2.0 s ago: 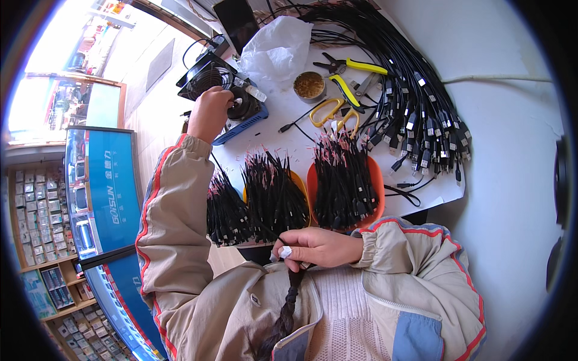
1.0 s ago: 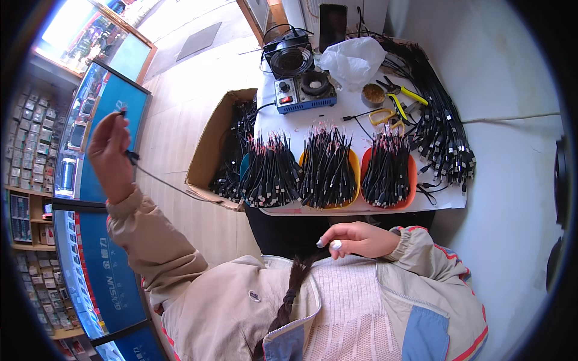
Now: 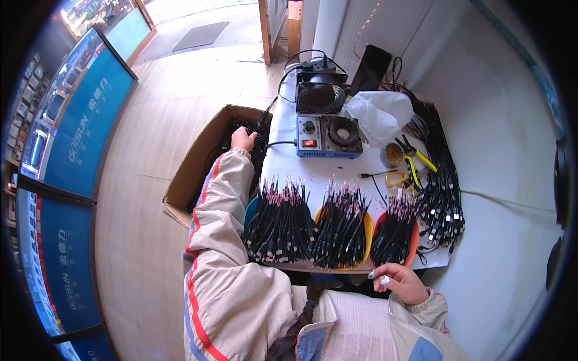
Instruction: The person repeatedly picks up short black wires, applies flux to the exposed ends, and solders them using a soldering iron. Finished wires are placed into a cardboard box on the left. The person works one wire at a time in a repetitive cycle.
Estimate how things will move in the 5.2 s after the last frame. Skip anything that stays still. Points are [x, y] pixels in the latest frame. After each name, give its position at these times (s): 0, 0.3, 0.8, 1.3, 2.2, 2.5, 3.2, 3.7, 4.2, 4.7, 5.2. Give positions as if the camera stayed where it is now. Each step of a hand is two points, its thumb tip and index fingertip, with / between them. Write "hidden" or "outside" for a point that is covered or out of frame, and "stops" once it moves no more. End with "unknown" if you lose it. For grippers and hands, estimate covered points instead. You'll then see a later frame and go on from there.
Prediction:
long black multi-plug cable: [259, 122] [263, 122] [271, 110] [172, 111] [253, 184] [259, 191] [245, 177] [256, 188] [235, 179] [247, 141] hidden
left hand: [256, 133]/[246, 132] [253, 132]/[244, 133] [274, 122]/[264, 115] [165, 109]/[175, 109] [249, 193]/[245, 189] [256, 201]/[255, 198] [250, 182]/[248, 183] [257, 197]/[254, 192] [244, 183]/[242, 182] [251, 142]/[248, 139] [251, 146]/[249, 143]
right hand: [381, 281]/[373, 276] [381, 271]/[372, 268] [384, 272]/[377, 269] [387, 274]/[379, 272] [391, 271]/[383, 269] unknown

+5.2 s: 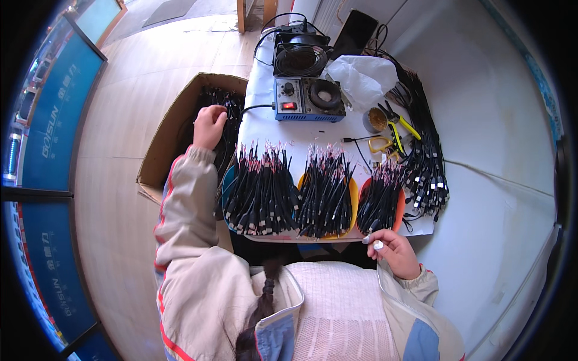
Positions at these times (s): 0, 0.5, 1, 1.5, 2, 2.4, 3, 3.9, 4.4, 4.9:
short black wire with plug: hidden hidden [223, 171] [281, 294] [318, 309] [306, 307] [321, 314] [354, 297] [360, 297] [340, 275]
left hand: [225, 114]/[223, 111] [233, 180]/[229, 174] [217, 178]/[216, 169] [280, 293]/[288, 284] [322, 307]/[329, 300] [310, 306]/[318, 303] [322, 311]/[332, 308] [355, 294]/[361, 291] [361, 294]/[366, 292] [339, 276]/[345, 271]
right hand: [376, 245]/[367, 242] [360, 273]/[351, 270] [362, 292]/[353, 290] [362, 297]/[353, 287] [333, 308]/[333, 303] [330, 299]/[323, 286] [345, 300]/[338, 296] [371, 288]/[363, 282] [377, 284]/[373, 281] [356, 262]/[349, 260]

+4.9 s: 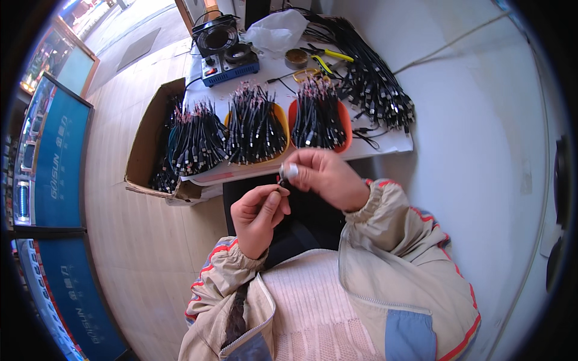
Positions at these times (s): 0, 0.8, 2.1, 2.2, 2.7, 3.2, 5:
short black wire with plug: [277, 193] [235, 192] [296, 188] [297, 187] [299, 192] [292, 175] [291, 167]
short black wire with plug: hidden hidden [304, 178] [302, 180] [302, 191] [294, 175] [293, 167]
short black wire with plug: hidden hidden hidden hidden hidden [312, 127] [334, 177]
left hand: [275, 194]/[284, 189] [232, 189]/[243, 184] [293, 183]/[302, 178] [294, 181]/[303, 176] [293, 186]/[305, 186] [292, 171]/[298, 169] [295, 158]/[302, 149]
right hand: [286, 170]/[284, 174] [228, 87]/[237, 86] [312, 174]/[309, 169] [312, 173]/[308, 169] [310, 172]/[304, 169] [321, 113]/[326, 113] [336, 154]/[334, 152]

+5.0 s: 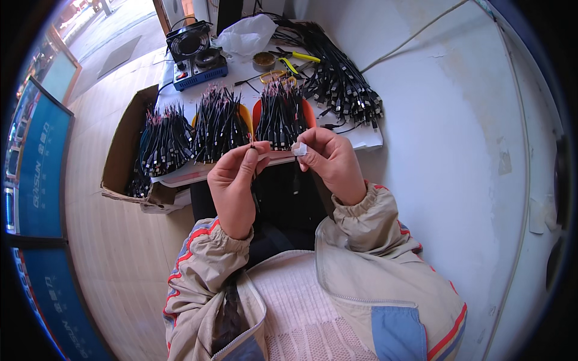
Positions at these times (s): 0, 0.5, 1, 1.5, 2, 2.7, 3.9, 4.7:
short black wire with plug: [252, 161] [271, 169] [272, 176] [243, 177] [245, 177] [249, 171] [277, 167] [284, 169]
short black wire with plug: [254, 161] [273, 169] [274, 176] [246, 178] [247, 178] [251, 172] [279, 167] [286, 170]
short black wire with plug: [296, 170] [283, 166] [321, 154] [337, 95] hidden hidden hidden hidden
short black wire with plug: hidden hidden hidden hidden hidden [292, 97] [286, 164] [288, 170]
left hand: [255, 151]/[263, 143] [272, 161]/[276, 151] [272, 171]/[276, 165] [239, 158]/[248, 154] [241, 162]/[250, 160] [244, 151]/[252, 143] [273, 161]/[283, 158] [284, 165]/[293, 168]
right hand: [297, 146]/[295, 145] [289, 165]/[286, 157] [320, 139]/[315, 133] [345, 79]/[344, 78] [288, 87]/[295, 88] [291, 87]/[296, 86] [294, 150]/[290, 148] [354, 86]/[360, 83]

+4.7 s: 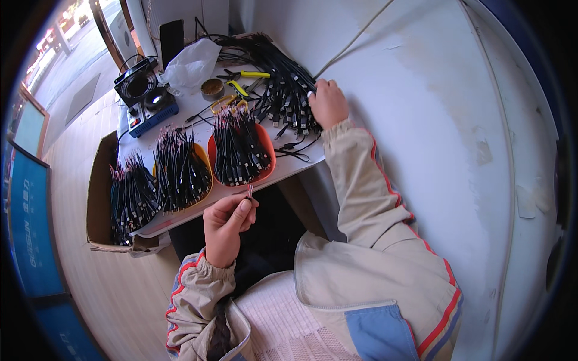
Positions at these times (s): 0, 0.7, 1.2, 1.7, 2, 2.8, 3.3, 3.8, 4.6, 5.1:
short black wire with plug: [247, 206] [251, 216] [247, 213] [231, 174] [136, 202] [181, 247] [203, 247] [226, 243] [223, 233] [229, 247]
short black wire with plug: [249, 206] [253, 216] [249, 213] [233, 176] [138, 202] [184, 247] [205, 246] [227, 242] [225, 234] [231, 247]
short black wire with plug: [251, 206] [255, 216] [251, 213] [235, 177] [140, 202] [186, 248] [207, 247] [229, 243] [226, 234] [232, 248]
long black USB cable: hidden [306, 70] [295, 49] [247, 224] [195, 226] [187, 245] [212, 267] [230, 268] [227, 257] [231, 264]
left hand: [247, 202]/[256, 202] [252, 212]/[260, 211] [247, 208]/[256, 208] [220, 142]/[235, 142] [122, 182]/[133, 171] [171, 232]/[179, 224] [200, 240]/[203, 226] [223, 241]/[232, 232] [223, 235]/[233, 232] [228, 247]/[237, 248]
right hand: [309, 95]/[314, 90] [312, 82]/[314, 81] [320, 63]/[321, 66] [261, 243]/[271, 245] [251, 254]/[257, 251] [197, 221]/[191, 209] [215, 225]/[207, 220] [231, 222]/[222, 223] [234, 200]/[235, 216] [256, 203]/[257, 200]

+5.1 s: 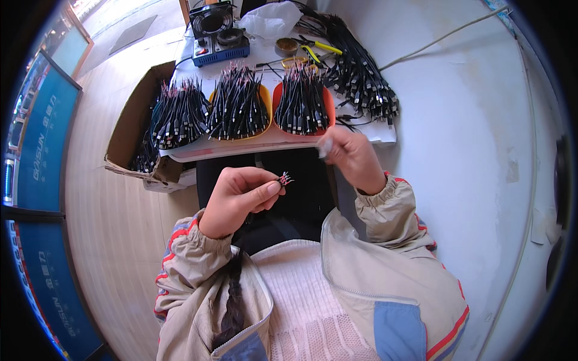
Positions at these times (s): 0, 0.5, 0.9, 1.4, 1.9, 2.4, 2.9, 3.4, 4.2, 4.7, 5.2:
short black wire with plug: [275, 184] [286, 186] [262, 186] [269, 188] [265, 196] [275, 207] [268, 199] [277, 228] [276, 205] [285, 238] [280, 215]
short black wire with plug: [277, 185] [288, 187] [263, 188] [271, 188] [267, 197] [277, 208] [270, 200] [278, 230] [278, 206] [286, 240] [282, 216]
short black wire with plug: [278, 186] [289, 188] [264, 189] [272, 189] [267, 198] [278, 209] [271, 201] [280, 231] [278, 207] [287, 241] [283, 217]
long black USB cable: [271, 203] [278, 198] [267, 192] [269, 193] [260, 200] [271, 214] [267, 220] [266, 248] [272, 218] [280, 248] [276, 225]
left hand: [276, 183]/[282, 188] [290, 189]/[292, 193] [284, 195]/[289, 182] [283, 191]/[287, 180] [286, 195]/[287, 189] [278, 208]/[282, 203] [264, 200]/[273, 194] [273, 206]/[286, 207] [275, 204]/[283, 203] [284, 219]/[296, 220] [280, 215]/[288, 209]
right hand: [319, 148]/[317, 147] [308, 186]/[307, 176] [305, 179]/[299, 182] [301, 187]/[304, 179] [306, 192]/[304, 180] [302, 204]/[296, 187] [315, 164]/[314, 152] [302, 209]/[295, 197] [301, 204]/[300, 193] [306, 220]/[305, 214] [306, 217]/[305, 202]

